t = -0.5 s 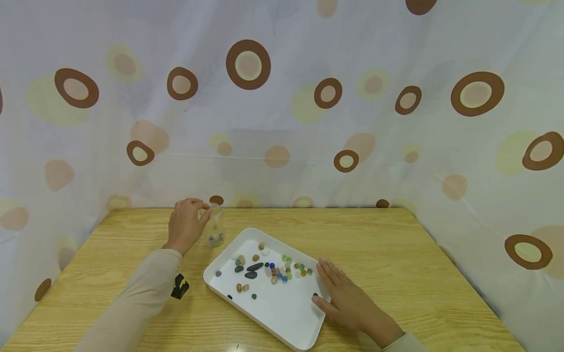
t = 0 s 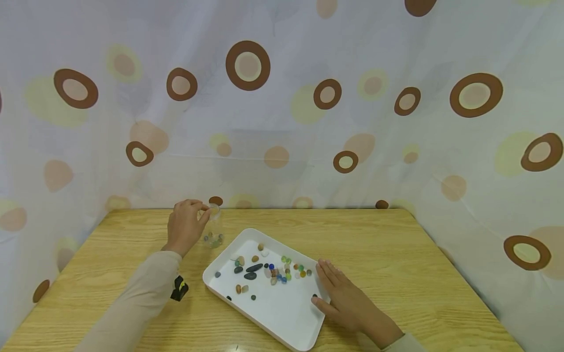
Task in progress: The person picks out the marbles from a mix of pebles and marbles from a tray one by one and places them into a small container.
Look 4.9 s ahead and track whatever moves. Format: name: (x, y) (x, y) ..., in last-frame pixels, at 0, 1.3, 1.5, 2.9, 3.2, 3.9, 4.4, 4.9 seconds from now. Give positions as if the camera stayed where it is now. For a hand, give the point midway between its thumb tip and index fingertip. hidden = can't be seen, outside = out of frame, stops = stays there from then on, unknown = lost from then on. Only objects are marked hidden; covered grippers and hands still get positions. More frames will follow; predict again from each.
dark blue marble: (271, 266) (271, 266) (271, 266) (272, 266) (270, 264) (249, 224) (223, 208) (210, 205)
left hand: (220, 210) (281, 255) (280, 260) (280, 262) (279, 260) (257, 224) (233, 208) (220, 206)

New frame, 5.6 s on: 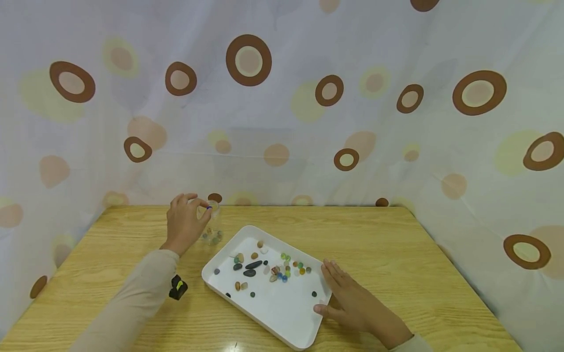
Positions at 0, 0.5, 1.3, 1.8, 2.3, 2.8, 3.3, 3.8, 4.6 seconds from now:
dark blue marble: (209, 207) (215, 230) stops
light blue marble: (280, 275) (280, 275) (280, 275) (280, 275) (280, 275) (281, 275) (280, 273) (274, 258) (229, 209)
left hand: (219, 208) (220, 209) (221, 208) (260, 233) (286, 266) (287, 271) (286, 272) (282, 257) (238, 210)

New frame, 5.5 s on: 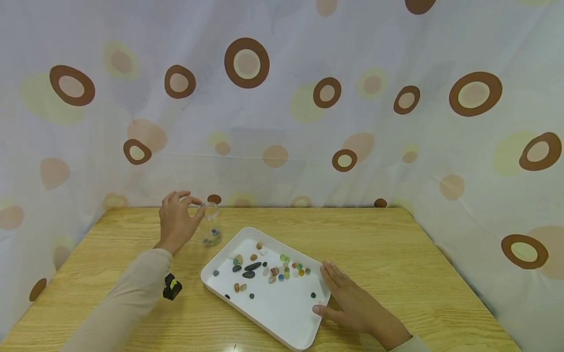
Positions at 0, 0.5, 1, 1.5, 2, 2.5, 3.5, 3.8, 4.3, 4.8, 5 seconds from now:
light blue marble: (204, 204) (204, 207) (207, 237) hidden hidden hidden hidden hidden hidden hidden hidden
medium blue marble: (280, 278) (280, 278) (280, 278) (280, 278) (280, 278) (280, 278) (280, 278) (280, 278) (281, 279) (283, 275) (280, 266)

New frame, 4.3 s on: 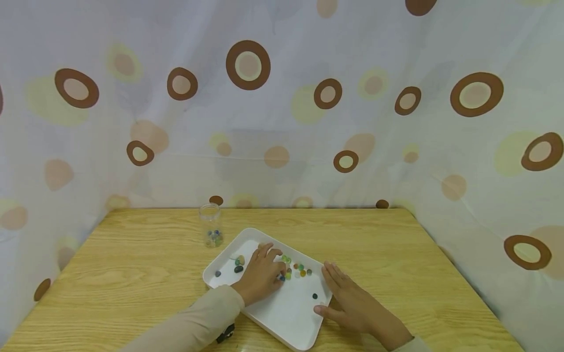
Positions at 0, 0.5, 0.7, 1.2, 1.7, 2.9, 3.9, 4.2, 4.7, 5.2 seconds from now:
medium blue marble: (282, 279) (284, 275) (281, 265) (250, 232) (216, 206) (212, 234) hidden hidden hidden hidden
left hand: (290, 274) (291, 271) (289, 263) (259, 231) (226, 207) (219, 211) (220, 210) (236, 216) (281, 250) (290, 271)

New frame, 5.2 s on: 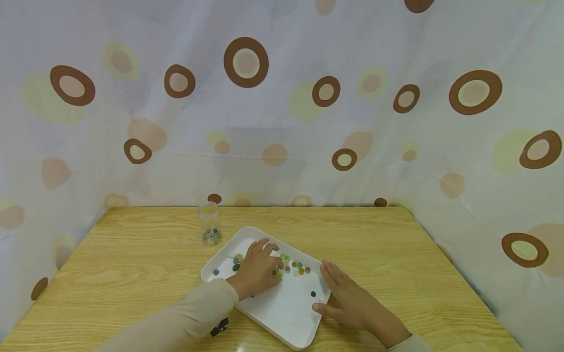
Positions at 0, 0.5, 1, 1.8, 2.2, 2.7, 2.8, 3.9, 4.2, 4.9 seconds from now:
yellow-green marble: (279, 275) (279, 273) (278, 271) (247, 226) (223, 209) (209, 203) (209, 204) hidden hidden hidden
left hand: (288, 269) (286, 271) (285, 269) (254, 226) (233, 208) (218, 203) (217, 204) (215, 206) (218, 204) (283, 237)

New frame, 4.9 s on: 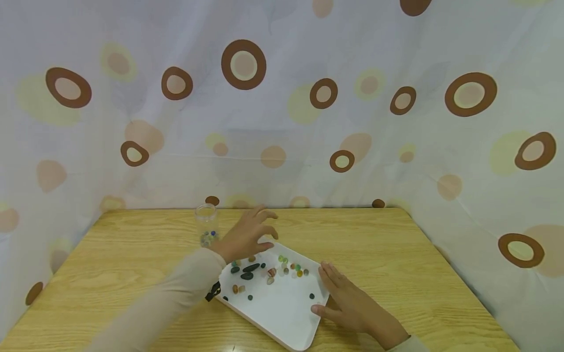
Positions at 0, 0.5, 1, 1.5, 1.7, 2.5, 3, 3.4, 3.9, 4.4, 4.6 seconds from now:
pale green marble: (280, 258) (280, 258) (280, 258) (282, 257) (282, 257) (280, 249) (253, 215) (223, 200) (206, 204) stops
left hand: (281, 239) (289, 252) (288, 254) (286, 256) (284, 256) (285, 248) (261, 215) (232, 201) (216, 203) (213, 207) (214, 207)

